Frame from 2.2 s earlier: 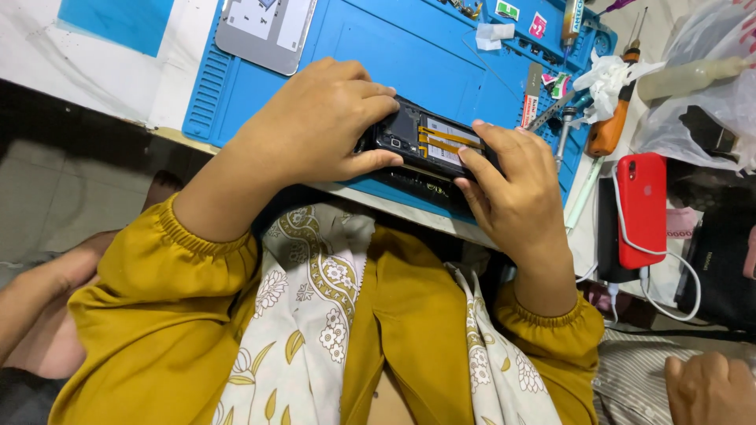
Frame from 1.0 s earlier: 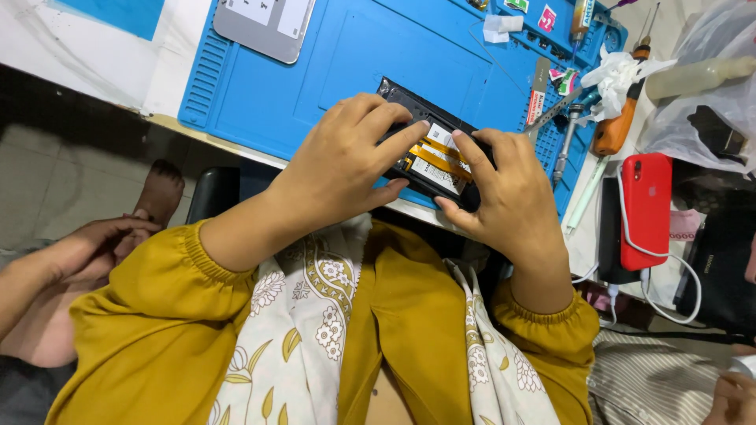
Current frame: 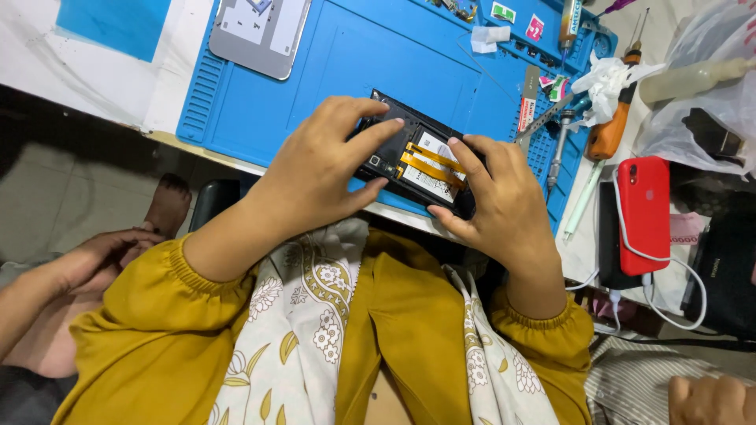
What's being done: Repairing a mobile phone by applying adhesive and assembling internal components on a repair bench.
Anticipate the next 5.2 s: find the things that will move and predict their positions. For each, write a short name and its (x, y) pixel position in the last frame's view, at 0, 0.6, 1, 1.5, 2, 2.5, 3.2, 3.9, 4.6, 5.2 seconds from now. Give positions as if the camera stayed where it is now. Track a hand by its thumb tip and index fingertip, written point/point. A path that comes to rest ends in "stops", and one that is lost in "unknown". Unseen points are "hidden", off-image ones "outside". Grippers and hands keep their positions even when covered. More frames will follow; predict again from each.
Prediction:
black opened phone: (418, 158) (419, 160) (419, 160) (418, 158) (440, 157) (464, 144) (446, 132) (392, 118) (416, 121) (418, 124)
metal tweezers: (543, 119) (543, 119) (543, 119) (543, 119) (543, 119) (543, 119) (543, 119) (531, 126) (554, 56) (519, 92)
left hand: (381, 176)/(397, 123) (367, 163)/(362, 152) (364, 166)/(362, 149) (375, 164)/(382, 145) (393, 138)/(395, 142) (424, 113)/(428, 104) (422, 116)/(370, 47) (429, 156)/(365, 45) (455, 186)/(398, 53) (459, 192)/(401, 55)
right hand: (431, 203)/(453, 141) (434, 208)/(454, 146) (433, 207)/(455, 144) (434, 207)/(455, 143) (460, 203)/(465, 153) (505, 178)/(510, 159) (494, 185)/(494, 170) (559, 122)/(552, 117) (565, 48)/(590, 22) (506, 84)/(509, 82)

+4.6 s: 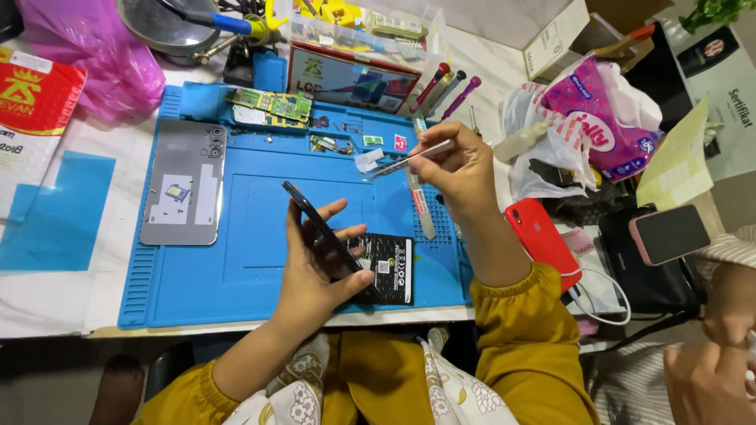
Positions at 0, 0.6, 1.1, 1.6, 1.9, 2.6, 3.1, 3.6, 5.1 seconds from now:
metal tweezers: (413, 158) (401, 188) (446, 308) (438, 307) (437, 305) (432, 300) (431, 310) stops
left hand: (374, 275)/(298, 193) (378, 279)/(299, 194) (388, 287)/(308, 198) (388, 290)/(307, 198) (383, 283)/(305, 197) (380, 282)/(297, 200) (382, 280)/(295, 198) (382, 280)/(296, 199) (381, 277)/(281, 199)
right hand: (411, 157)/(419, 138) (384, 189)/(385, 188) (391, 284)/(392, 289) (381, 282)/(380, 283) (390, 289)/(399, 287) (385, 292)/(397, 284) (385, 294)/(394, 292) stops

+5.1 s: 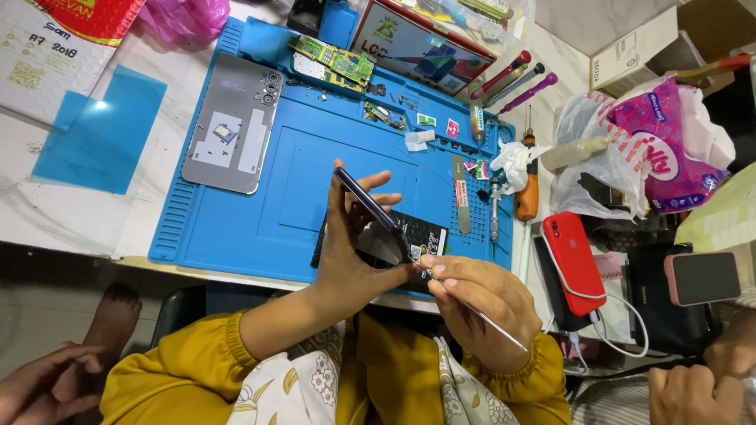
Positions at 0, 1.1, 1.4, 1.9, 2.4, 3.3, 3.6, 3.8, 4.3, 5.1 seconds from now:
black opened phone: (374, 220) (377, 220) (377, 220) (380, 218) (389, 224) (388, 232) (390, 229) (389, 231) (380, 218) (371, 225)
metal tweezers: (474, 308) (476, 306) (478, 303) (543, 300) hidden hidden hidden hidden hidden (474, 213)
left hand: (424, 266)/(340, 165) (424, 269)/(340, 167) (424, 271)/(341, 167) (429, 281)/(354, 166) (431, 280)/(363, 168) (427, 271)/(358, 182) (430, 274)/(356, 173) (427, 273)/(359, 180) (425, 281)/(360, 165) (404, 264)/(330, 166)
right hand: (433, 286)/(447, 284) (434, 287)/(449, 284) (434, 285)/(452, 282) (508, 266)/(504, 269) (424, 263)/(427, 263) (429, 264)/(440, 262) (428, 261)/(442, 263) (429, 264)/(440, 261) (447, 258)/(459, 237) (418, 287)/(433, 265)

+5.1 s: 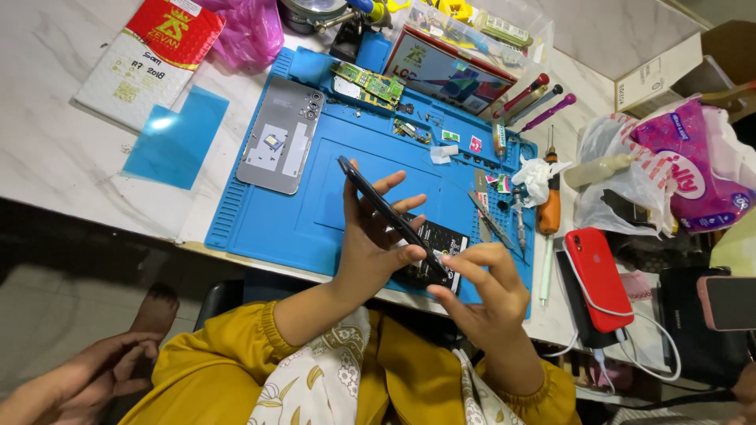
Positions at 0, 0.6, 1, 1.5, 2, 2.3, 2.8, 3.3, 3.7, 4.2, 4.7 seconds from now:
black opened phone: (393, 220) (380, 215) (386, 216) (382, 221) (384, 220) (385, 225) (410, 261) (437, 260) (435, 249) (433, 252) (427, 253)
left hand: (421, 255)/(359, 167) (419, 264)/(348, 169) (434, 252)/(340, 167) (429, 243)/(341, 171) (436, 252)/(348, 174) (430, 273)/(349, 176) (440, 268)/(372, 219) (431, 252)/(451, 250) (441, 248)/(477, 253) (420, 253)/(433, 230) (412, 248)/(422, 230)
right hand: (434, 279)/(449, 258) (434, 264)/(435, 256) (418, 246)/(417, 235) (399, 233)/(403, 228) (402, 234)/(404, 228) (416, 270)/(430, 248) (542, 234)/(537, 236) (495, 300)/(490, 289) (478, 283)/(498, 264) (473, 273)/(484, 266) (472, 275)/(483, 265)

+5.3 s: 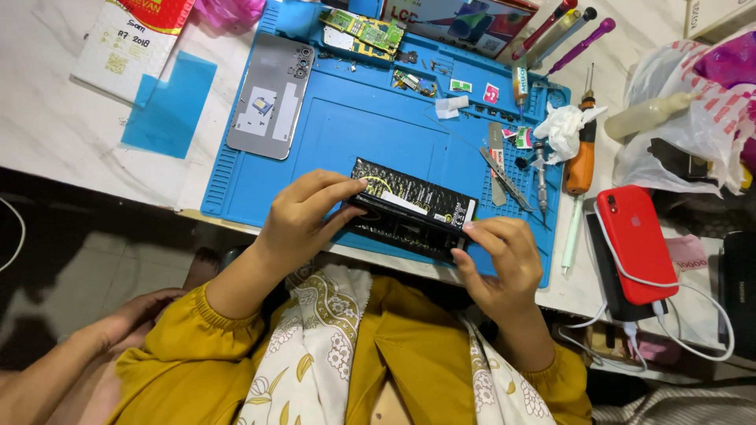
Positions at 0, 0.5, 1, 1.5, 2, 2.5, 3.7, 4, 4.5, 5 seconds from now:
black opened phone: (404, 218) (387, 207) (383, 205) (370, 204) (362, 201) (351, 203) (382, 205) (398, 208) (415, 208) (415, 208)
left hand: (365, 203)/(365, 186) (358, 203)/(362, 187) (353, 205)/(356, 194) (355, 204)/(352, 185) (353, 206)/(347, 182) (352, 205)/(345, 182) (349, 201)/(351, 199) stops
right hand: (455, 248)/(464, 230) (426, 213)/(415, 211) (414, 205)/(414, 205) (397, 205)/(395, 199) (382, 195)/(375, 192) (361, 192)/(354, 197) (411, 197)/(410, 201) (455, 205)/(452, 208) (486, 212)/(483, 209) (487, 209)/(485, 208)

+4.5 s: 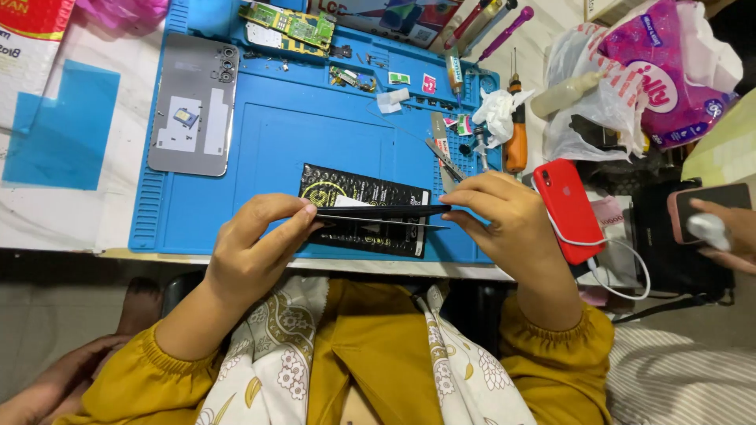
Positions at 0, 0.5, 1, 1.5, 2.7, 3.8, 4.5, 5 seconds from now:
black opened phone: (376, 213) (376, 212) (360, 214) (365, 218) (361, 218) stops
left hand: (312, 216)/(313, 214) (312, 214)/(314, 212) (303, 217)/(308, 201) (297, 211)/(303, 208) (302, 217)/(303, 212) (302, 218)/(306, 210) (308, 214)/(312, 214) (300, 225)/(301, 212)
right hand: (444, 206)/(442, 204) (445, 202)/(443, 203) (416, 222)/(414, 223) (416, 222)/(412, 224) (413, 224)/(409, 227) stops

